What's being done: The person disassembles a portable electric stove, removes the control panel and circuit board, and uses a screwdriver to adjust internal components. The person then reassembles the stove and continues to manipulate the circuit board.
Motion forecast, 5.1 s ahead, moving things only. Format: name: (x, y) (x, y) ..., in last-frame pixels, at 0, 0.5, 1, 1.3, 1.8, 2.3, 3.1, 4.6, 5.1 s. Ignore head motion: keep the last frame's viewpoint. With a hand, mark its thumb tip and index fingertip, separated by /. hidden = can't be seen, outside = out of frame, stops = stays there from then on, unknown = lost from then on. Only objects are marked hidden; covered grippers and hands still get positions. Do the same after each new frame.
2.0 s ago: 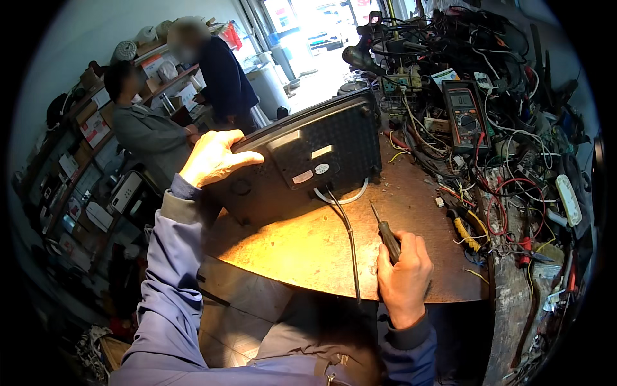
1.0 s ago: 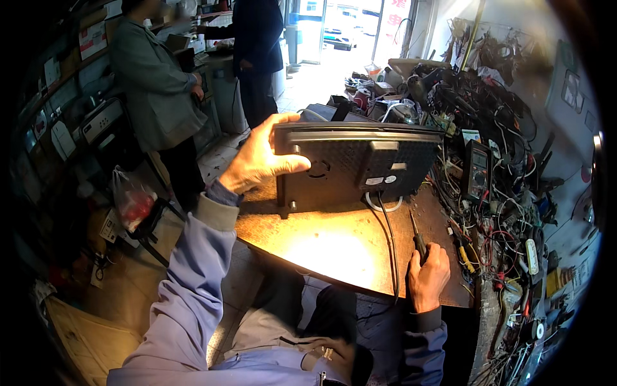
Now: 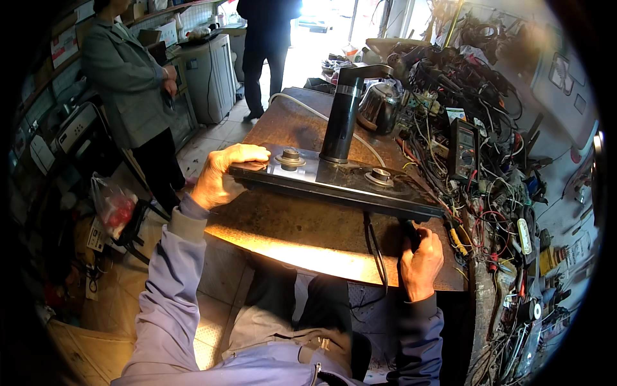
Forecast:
black stove base with circuit board: (333, 198) (322, 210) (322, 210) (319, 212) (317, 216) (318, 214) (325, 215) (331, 204) (328, 205)
black glass stove top with spout: (333, 179) (322, 197) (323, 198) (320, 202) (319, 204) (320, 202) (331, 205) (339, 181) (343, 183)
dark-handled screwdriver: (410, 233) (421, 234) (424, 228) stops
left hand: (259, 180)/(266, 156) (245, 199)/(256, 182) (245, 159)/(242, 154) (253, 154)/(240, 164) (252, 154)/(241, 168) (249, 153)/(243, 166) (319, 147)/(312, 123) (354, 125)/(327, 119) (355, 126)/(329, 119)
right hand: (411, 241)/(419, 232) (416, 231)/(424, 222) (422, 182)/(429, 192) (405, 184)/(413, 198) (408, 184)/(413, 194) (408, 182)/(410, 184) (405, 183)/(406, 190) (364, 234)/(372, 215) (368, 222)/(378, 208)

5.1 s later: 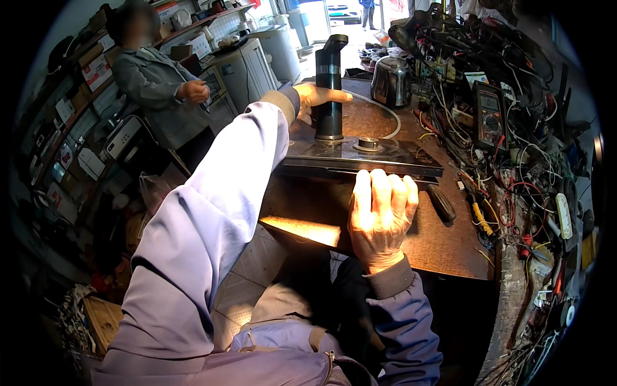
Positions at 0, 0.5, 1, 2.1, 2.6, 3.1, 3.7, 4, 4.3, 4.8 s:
black stove base with circuit board: (335, 179) (329, 186) (330, 187) (330, 187) (330, 187) (332, 183) (330, 188) (334, 194) stops
black glass stove top with spout: (342, 154) (341, 153) (344, 146) (342, 143) (340, 113) (347, 117) (341, 121) (341, 108) (346, 107) (350, 106)
left hand: (354, 100)/(337, 99) (354, 97)/(335, 98) (358, 81)/(341, 84) (346, 89)/(332, 92) (239, 61)/(263, 67) (280, 132)/(277, 132) (274, 135)/(275, 126) (277, 132)/(275, 136) (274, 132)/(274, 129) (268, 132)/(267, 121)
right hand: (359, 189)/(364, 173) (357, 205)/(359, 198) (362, 212)/(361, 205) (419, 157)/(428, 148) (423, 115)/(435, 115) (427, 124)/(442, 112) (429, 122)/(439, 115) (436, 100)/(443, 94) (443, 101)/(435, 104) (439, 117)/(425, 121)

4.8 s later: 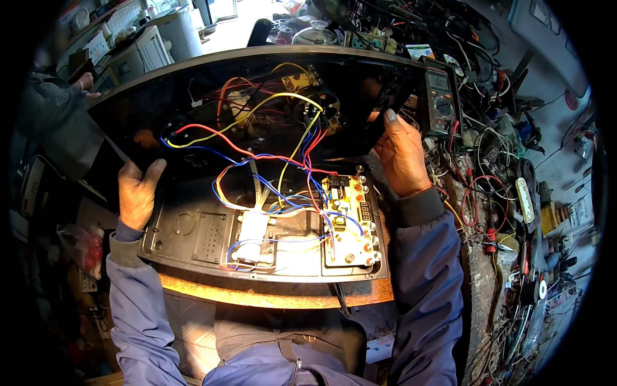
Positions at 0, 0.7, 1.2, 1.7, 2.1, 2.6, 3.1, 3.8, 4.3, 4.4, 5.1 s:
black stove base with circuit board: (262, 227) (262, 227) (256, 247) (245, 246) (242, 238) (245, 235) (247, 234) (244, 230) (243, 238) stops
black glass stove top with spout: (262, 108) (263, 108) (274, 118) (275, 126) (257, 127) (258, 132) (265, 113) (271, 116) (276, 124) stops
left hand: (160, 161)/(157, 144) (158, 164)/(156, 153) (179, 258)/(155, 229) (219, 290)/(234, 277) (233, 285)/(243, 279) (241, 283)/(250, 277) (253, 273)/(262, 265) (226, 277)/(224, 257) (224, 282)/(224, 268) stops
right hand: (390, 112)/(367, 114) (385, 114)/(365, 119) (361, 133)/(359, 121) (364, 135)/(360, 121) (362, 143)/(357, 129) (361, 154)/(364, 143) (368, 137)/(367, 127) (365, 136)/(367, 125) (356, 142)/(358, 129) stops

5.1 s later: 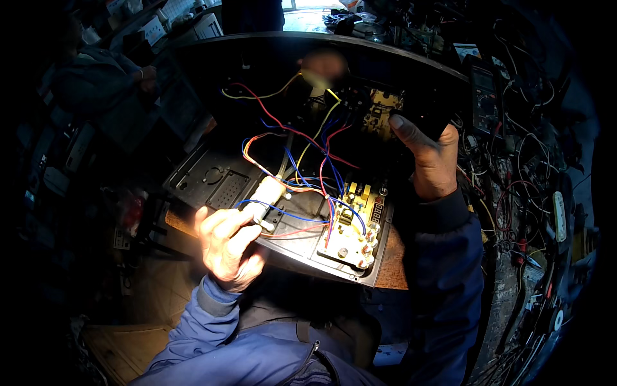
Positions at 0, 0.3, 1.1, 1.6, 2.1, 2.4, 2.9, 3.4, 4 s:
black stove base with circuit board: (281, 207) (280, 207) (279, 199) (287, 181) (285, 167) (287, 170) (283, 172) (280, 170) (273, 168)
black glass stove top with spout: (323, 101) (325, 99) (314, 101) (343, 92) (352, 92) stops
left hand: (253, 240)/(256, 228) (258, 242)/(257, 226) (206, 192)/(176, 169) (210, 147)/(196, 120) (214, 105)/(204, 89) (214, 106)/(210, 98) (212, 104)/(207, 100) (211, 104)/(202, 100) (256, 144)/(265, 137)
right hand: (393, 125)/(396, 110) (393, 124)/(395, 108) (400, 133)/(400, 112) (411, 118)/(412, 105) (385, 136)/(394, 119) (404, 140)/(408, 110) (453, 148)/(412, 114) (463, 143)/(418, 110) (445, 143)/(413, 107)

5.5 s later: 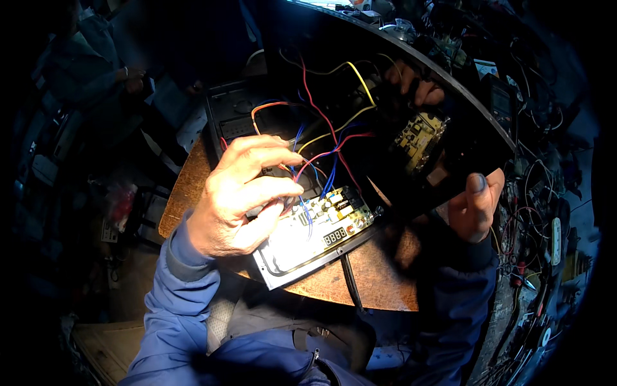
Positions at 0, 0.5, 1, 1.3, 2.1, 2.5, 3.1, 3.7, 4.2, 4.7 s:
black stove base with circuit board: (292, 188) (292, 188) (287, 179) (286, 178) (286, 177) (284, 175) (287, 150) (292, 160) (275, 158) (270, 151)
black glass stove top with spout: (390, 106) (387, 110) (380, 106) (379, 106) (383, 117) stops
left hand: (271, 203)/(295, 187) (263, 273)/(233, 228) (294, 290)/(248, 259) (295, 287)/(248, 258) (291, 285)/(249, 259) (265, 274)/(245, 240) (318, 291)/(244, 212) (336, 237)/(252, 160) (258, 217)/(230, 174) (241, 229)/(213, 190)
right hand: (473, 185)/(453, 151) (479, 189)/(459, 157) (460, 186)/(451, 133) (457, 187)/(449, 137) (513, 239)/(498, 212) (411, 244)/(416, 241) (390, 265)/(410, 242) (397, 220)/(408, 205) (375, 231)/(382, 208) (371, 256)/(383, 251)

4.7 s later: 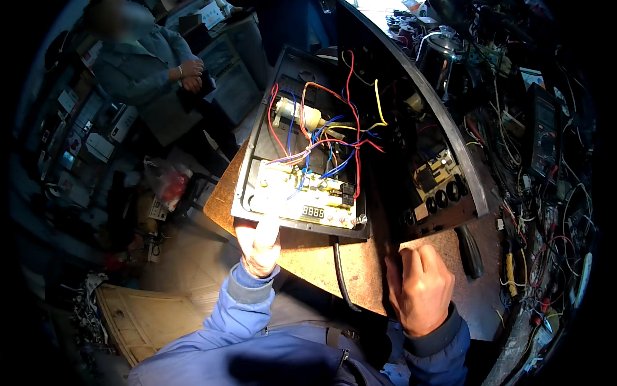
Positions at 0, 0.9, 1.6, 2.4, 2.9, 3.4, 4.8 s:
black stove base with circuit board: (308, 150) (304, 152) (303, 155) (299, 153) (299, 154) (299, 147) (298, 143)
left hand: (275, 217)/(255, 180) (265, 227)/(246, 182) (274, 228)/(257, 183) (287, 214)/(280, 176) (288, 221)/(270, 171) (287, 219)/(274, 169) (286, 217)/(263, 162)
right hand: (395, 264)/(406, 260) (391, 274)/(401, 264) (392, 276)/(403, 250) (346, 231)/(327, 206) (309, 201)/(303, 191) (308, 208)/(300, 199) (310, 208)/(300, 193)

